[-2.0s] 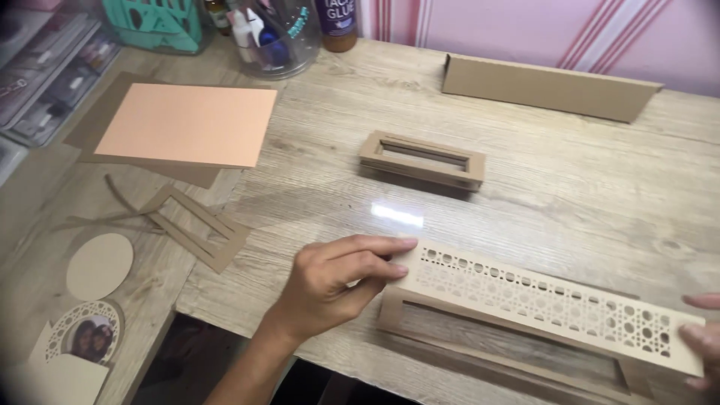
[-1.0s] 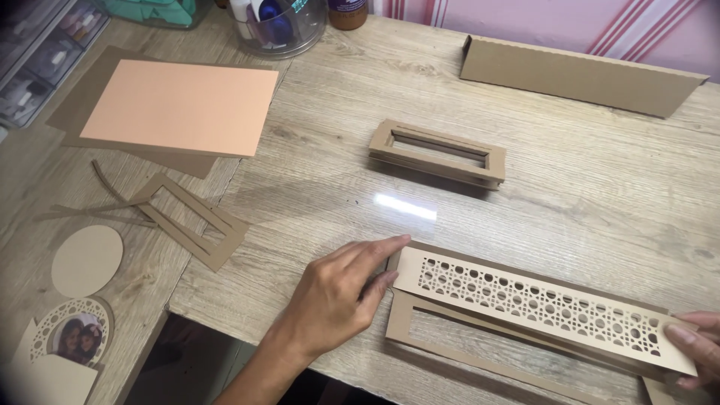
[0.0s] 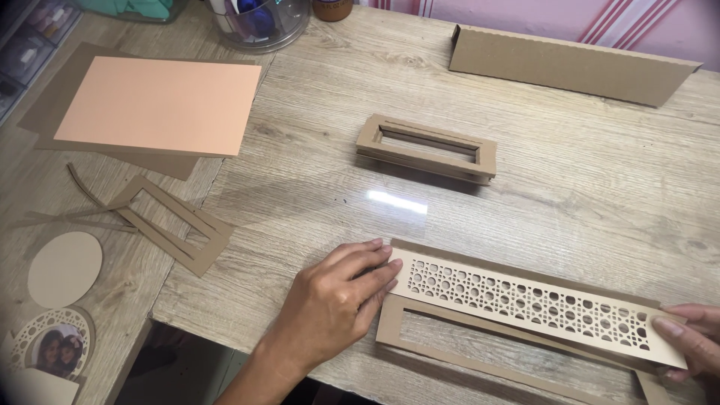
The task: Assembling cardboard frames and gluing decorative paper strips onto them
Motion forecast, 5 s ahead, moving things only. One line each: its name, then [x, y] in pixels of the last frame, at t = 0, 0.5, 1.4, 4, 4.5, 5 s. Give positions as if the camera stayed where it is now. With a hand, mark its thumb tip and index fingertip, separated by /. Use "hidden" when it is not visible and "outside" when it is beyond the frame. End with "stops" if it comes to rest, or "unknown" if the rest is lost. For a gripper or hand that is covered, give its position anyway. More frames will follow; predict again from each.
cream lattice-cut paper strip: [526, 304] [521, 304] [504, 301] [528, 295] [527, 296] [518, 306]
right hand: [659, 324]/[659, 310] [658, 332]/[661, 317] [639, 328]/[655, 311] unknown

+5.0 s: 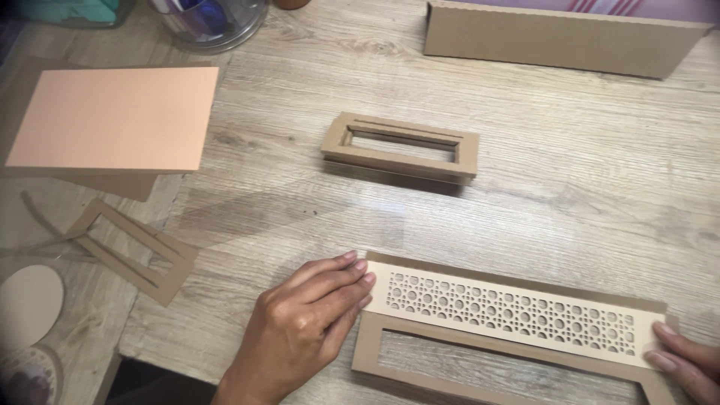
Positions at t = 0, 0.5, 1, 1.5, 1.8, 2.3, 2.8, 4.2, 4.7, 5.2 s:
cream lattice-cut paper strip: [509, 313] [501, 312] [492, 311] [491, 308] [490, 306] [494, 312] [487, 314] [495, 313] [485, 310] [488, 307]
left hand: [368, 297]/[377, 280] [374, 293]/[380, 283] [443, 320]/[491, 318] [418, 320]/[470, 321] [348, 312]/[400, 311] [340, 307]/[359, 308] [341, 306]/[358, 309] [355, 310]/[362, 316] [344, 308]/[362, 316] [363, 316]/[378, 301]
right hand: [666, 384]/[648, 348] [652, 366]/[660, 325] [558, 350]/[537, 307] [574, 348]/[560, 305] [649, 358]/[629, 318] [454, 339]/[399, 309] [583, 352]/[500, 327] [415, 319]/[449, 315] [585, 356]/[642, 371] [582, 347]/[578, 325]

